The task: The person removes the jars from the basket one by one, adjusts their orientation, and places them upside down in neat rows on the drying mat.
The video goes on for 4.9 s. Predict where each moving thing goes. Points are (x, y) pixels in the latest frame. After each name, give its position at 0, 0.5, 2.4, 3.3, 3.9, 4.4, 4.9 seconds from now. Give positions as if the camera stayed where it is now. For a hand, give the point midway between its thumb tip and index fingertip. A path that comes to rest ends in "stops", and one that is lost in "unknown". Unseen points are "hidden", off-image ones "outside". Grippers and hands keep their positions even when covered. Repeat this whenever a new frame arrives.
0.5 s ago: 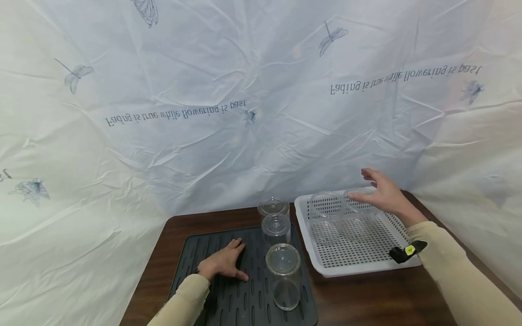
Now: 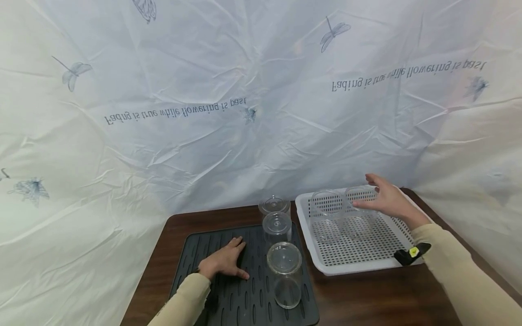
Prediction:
wide clear plastic jar: (360, 213) (362, 211) (364, 215) (370, 211) (372, 203) (367, 195) (357, 187)
right hand: (364, 189) (371, 197) (372, 203) (376, 198) (376, 189) (367, 185) (357, 182)

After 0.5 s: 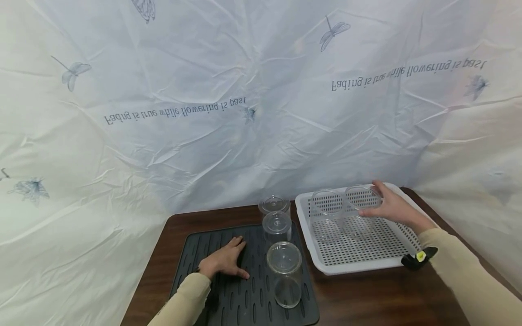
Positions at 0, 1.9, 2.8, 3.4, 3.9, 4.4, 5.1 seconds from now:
wide clear plastic jar: (361, 211) (364, 214) (370, 211) (372, 203) (367, 195) (356, 186) (340, 182)
right hand: (371, 196) (372, 202) (376, 197) (376, 188) (367, 184) (357, 181) (344, 178)

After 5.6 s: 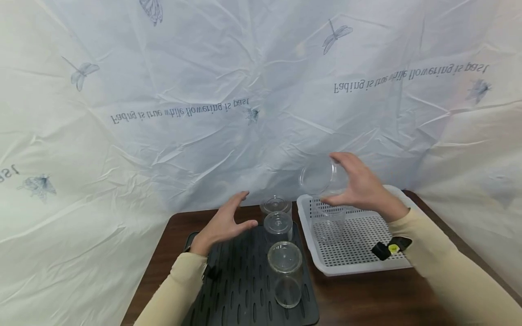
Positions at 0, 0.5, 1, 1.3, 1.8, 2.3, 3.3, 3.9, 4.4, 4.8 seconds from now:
wide clear plastic jar: (322, 181) (295, 183) (281, 186) (277, 187) (274, 191) (274, 191) (277, 190) (282, 191) stops
left hand: (254, 208) (262, 199) (267, 194) (267, 192) (270, 191) (271, 193) (268, 194) (265, 192) (263, 192) (260, 191)
right hand: (329, 179) (303, 184) (290, 186) (285, 188) (277, 193) (274, 195) (280, 189) (305, 166) (311, 166) (309, 171)

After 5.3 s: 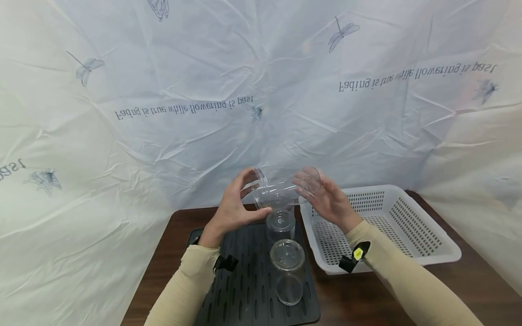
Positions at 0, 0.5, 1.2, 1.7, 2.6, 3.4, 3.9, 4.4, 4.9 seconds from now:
wide clear plastic jar: (285, 188) (286, 190) (280, 186) (268, 186) (258, 192) (251, 202) (248, 210) (248, 215) (249, 221)
left hand: (266, 189) (267, 191) (256, 195) (245, 212) (241, 238) (243, 243) (243, 249) stops
right hand: (313, 173) (311, 175) (305, 170) (293, 166) (270, 176) (255, 187) (248, 196) (246, 202) (244, 207)

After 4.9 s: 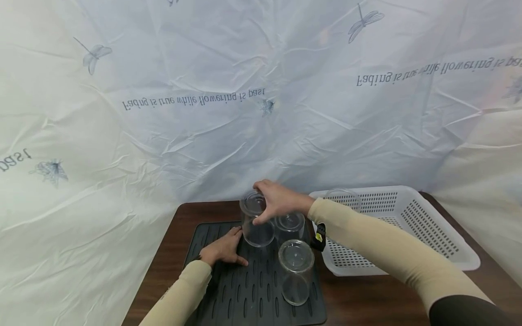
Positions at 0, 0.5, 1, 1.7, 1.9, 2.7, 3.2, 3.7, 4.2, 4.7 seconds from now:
wide clear plastic jar: (257, 219) (258, 222) (257, 224) (258, 226) stops
right hand: (253, 205) (252, 209) (252, 212) (251, 215) (250, 217) (251, 220) (251, 218) (251, 215) (252, 207) (268, 181)

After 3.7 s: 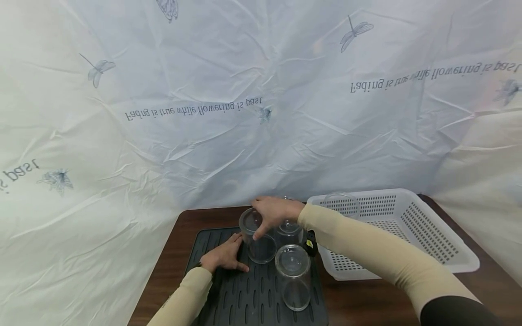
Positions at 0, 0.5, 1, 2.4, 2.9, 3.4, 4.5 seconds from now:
right hand: (251, 221) (251, 212) (267, 186) (356, 189) (353, 204) (349, 210) (348, 211)

